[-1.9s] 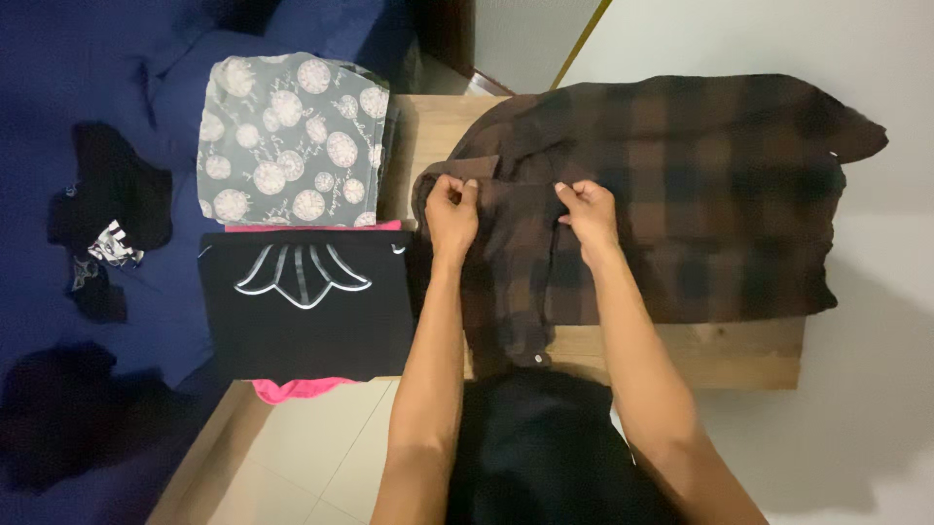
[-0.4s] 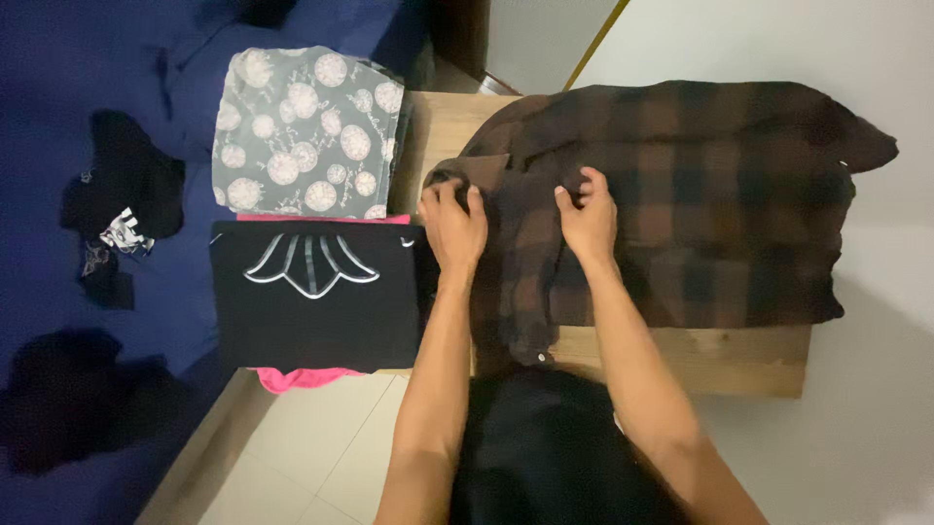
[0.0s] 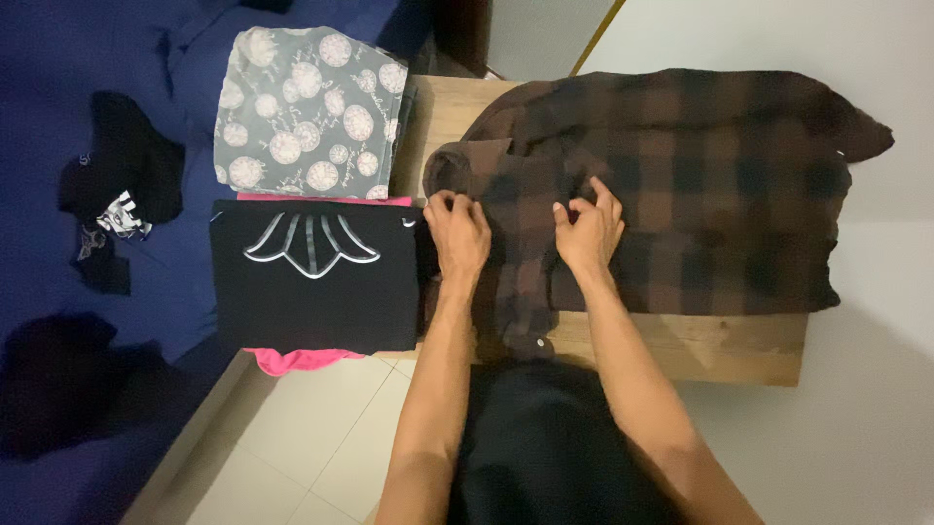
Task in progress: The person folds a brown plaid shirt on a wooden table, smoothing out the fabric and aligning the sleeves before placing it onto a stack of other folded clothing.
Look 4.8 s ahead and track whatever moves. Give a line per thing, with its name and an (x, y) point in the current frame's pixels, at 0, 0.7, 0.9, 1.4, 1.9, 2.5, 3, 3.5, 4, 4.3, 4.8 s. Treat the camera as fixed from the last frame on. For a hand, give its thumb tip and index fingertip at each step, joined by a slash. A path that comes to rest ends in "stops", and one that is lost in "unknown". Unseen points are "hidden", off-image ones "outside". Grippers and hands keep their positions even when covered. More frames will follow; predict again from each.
brown plaid shirt: (649, 198) (641, 224) (641, 235) (643, 245) (647, 238) (640, 231) (632, 232) (629, 232) (626, 230) (637, 234) (647, 239)
left hand: (481, 208)/(472, 205) (487, 301)/(478, 283) (481, 332)/(479, 321) (474, 349)/(486, 331) (488, 322)/(480, 322) (482, 312)/(470, 307) (490, 293)/(482, 286) (500, 301)/(494, 273) (532, 299)/(524, 264) (547, 294)/(539, 259) (594, 283)/(579, 247)
right hand: (556, 209)/(569, 210) (542, 291)/(551, 297) (554, 307)/(561, 293) (556, 346)/(533, 324) (541, 331)/(547, 312) (530, 303)/(546, 307) (525, 290)/(541, 293) (513, 300)/(511, 274) (562, 302)/(570, 274) (618, 306)/(630, 280) (712, 294)/(730, 264)

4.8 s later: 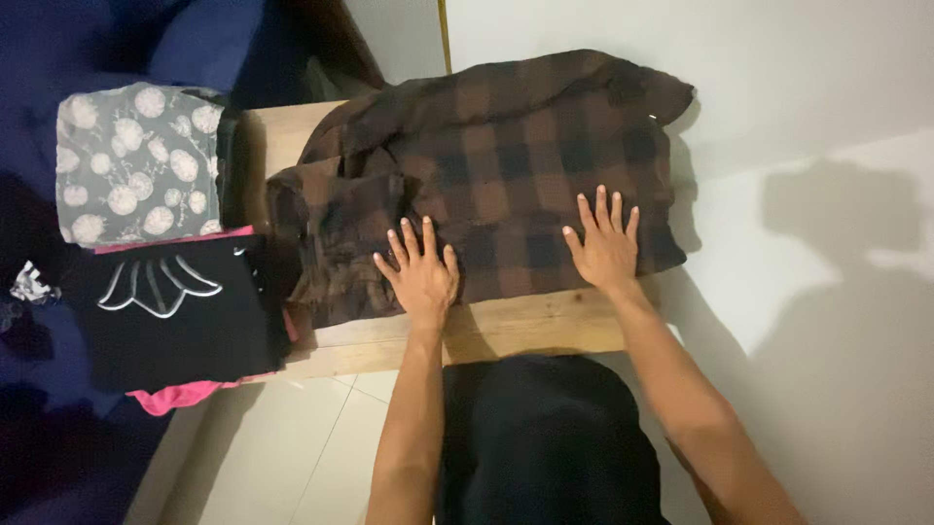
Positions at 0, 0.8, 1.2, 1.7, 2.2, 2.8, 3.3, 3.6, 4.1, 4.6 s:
brown plaid shirt: (489, 190) (506, 203) (507, 200) (497, 203) (448, 176) (451, 187) (481, 205) (495, 201) (494, 194) (491, 190)
left hand: (446, 244)/(423, 214) (462, 282)/(436, 257) (473, 207)/(447, 186) (460, 127)/(448, 117) (361, 103)/(354, 102) (349, 117)/(328, 111) (494, 104)/(475, 78) (482, 100)/(474, 86) (484, 91)/(480, 86) (481, 89)/(476, 82)
right hand: (570, 226)/(584, 193) (583, 262)/(595, 228) (540, 202)/(555, 169) (551, 125)/(553, 111) (418, 46)/(418, 35) (436, 81)/(431, 68) (573, 94)/(574, 91) (589, 99)/(594, 91) (604, 77)/(608, 63) (611, 56)/(609, 57)

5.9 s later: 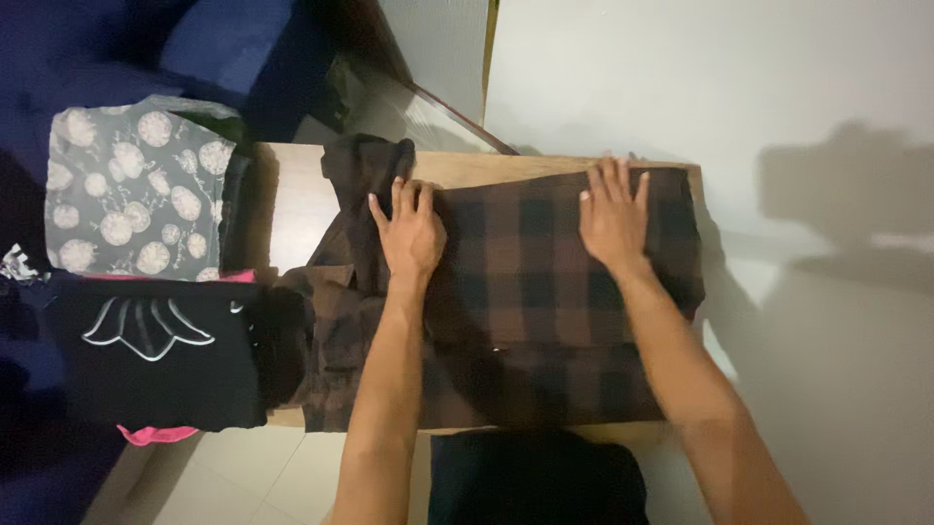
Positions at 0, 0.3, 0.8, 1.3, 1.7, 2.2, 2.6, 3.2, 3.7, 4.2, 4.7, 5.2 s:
brown plaid shirt: (485, 303) (486, 324) (509, 343) (510, 364) (510, 369) (511, 378) (513, 374) (491, 374) (484, 372) (460, 363) (447, 368) (418, 354)
left hand: (433, 210)/(424, 181) (419, 228)/(419, 218) (450, 316)/(454, 306) (468, 378)/(470, 364) (473, 387)/(471, 372) (523, 316)/(508, 284) (513, 329)/(489, 294) (554, 342)/(548, 302) (450, 349)/(430, 321) (333, 288)/(317, 263) (316, 281)/(316, 269) (265, 349)/(257, 356)
right hand: (582, 191)/(593, 162) (610, 197)/(611, 186) (662, 272)/(656, 271) (668, 358)/(659, 353) (659, 366)/(658, 356) (663, 276)/(670, 268) (677, 288)/(685, 268) (641, 313)/(663, 276) (503, 315)/(510, 281) (414, 328)/(432, 317) (413, 331)/(425, 329) (419, 328)/(425, 322)

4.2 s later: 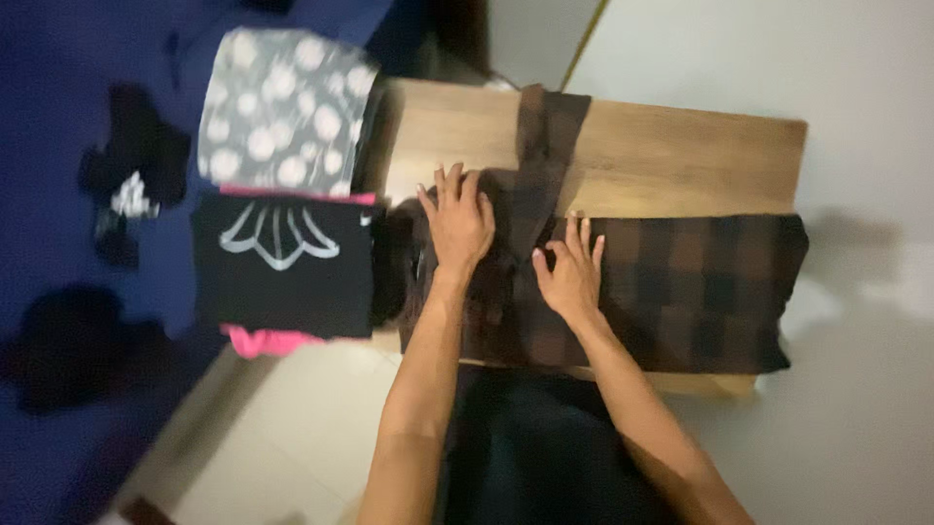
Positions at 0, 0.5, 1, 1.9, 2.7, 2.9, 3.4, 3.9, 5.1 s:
brown plaid shirt: (584, 289) (571, 291) (554, 270) (556, 276) (567, 264) (566, 265) (557, 271) (550, 263) (577, 299)
left hand: (483, 197)/(474, 171) (466, 188)/(466, 179) (409, 243)/(399, 248) (420, 267)/(407, 255) (439, 202)/(431, 199) (447, 180)/(433, 171) (459, 157)/(448, 156) (445, 206)/(434, 188) (450, 347)/(442, 322)
right hand: (537, 254)/(550, 249) (531, 259)/(539, 261) (550, 250)/(553, 248) (519, 272)/(551, 236) (599, 212)/(608, 206) (588, 200)/(596, 193) (537, 172)/(549, 176) (538, 235)/(549, 210) (539, 352)/(547, 354)

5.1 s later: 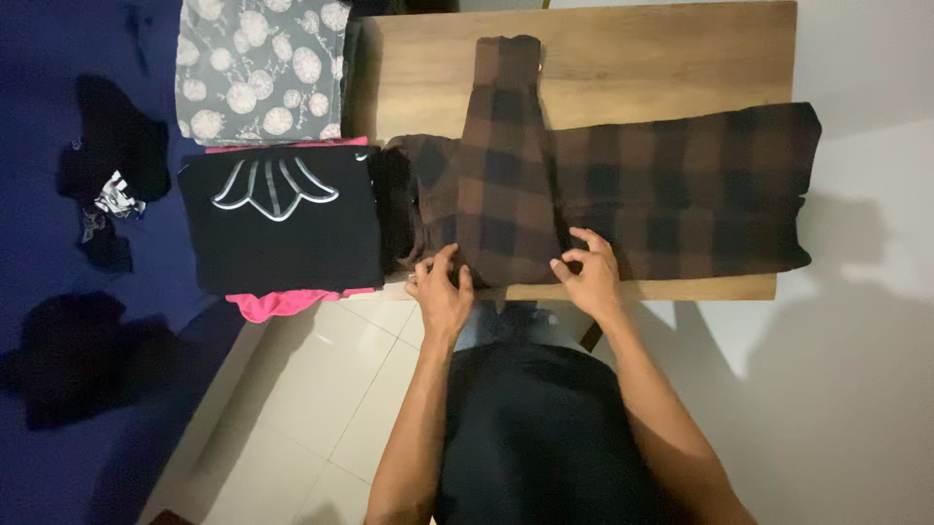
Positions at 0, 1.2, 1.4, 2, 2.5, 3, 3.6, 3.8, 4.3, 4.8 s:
brown plaid shirt: (587, 201) (570, 193) (573, 191) (587, 173) (597, 174) (600, 165) (587, 175) (582, 183) (579, 195) (563, 182)
left hand: (466, 270)/(455, 247) (489, 192)/(478, 161) (488, 185)/(475, 150) (478, 59)/(466, 57) (470, 82)/(467, 80) (463, 153)/(447, 181) (469, 166)/(442, 155) (480, 155)/(460, 122) (480, 170)/(465, 139) (480, 175)/(465, 143)
right hand: (554, 264)/(562, 266) (500, 192)/(508, 161) (500, 189)/(507, 158) (525, 84)/(539, 65) (537, 80)/(524, 114) (505, 137)/(520, 134) (501, 139)/(504, 110) (486, 155)/(485, 125) (487, 165)/(488, 133) (494, 166)/(499, 135)

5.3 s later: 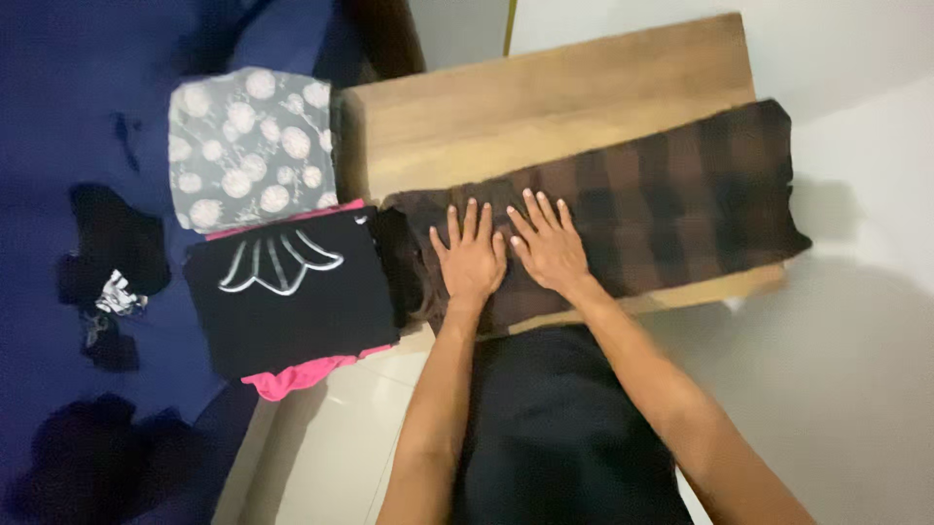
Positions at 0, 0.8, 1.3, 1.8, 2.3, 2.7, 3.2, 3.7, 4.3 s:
brown plaid shirt: (593, 233) (613, 215) (617, 207) (622, 201) (630, 199) (598, 223) (558, 220) (568, 221) (588, 208)
left hand: (499, 238)/(487, 207) (532, 270)/(519, 236) (499, 288)/(474, 266) (523, 289)/(492, 274) (515, 280)/(484, 268) (517, 229)/(507, 212) (518, 223)/(503, 189) (519, 218)/(503, 185) (538, 205)/(523, 169)
right hand: (514, 238)/(512, 206) (543, 257)/(533, 228) (545, 252)/(538, 223) (553, 248)/(545, 216) (556, 246)/(547, 216) (556, 236)/(556, 204) (546, 235)/(554, 212) (534, 190)/(524, 167) (625, 169)/(618, 143)

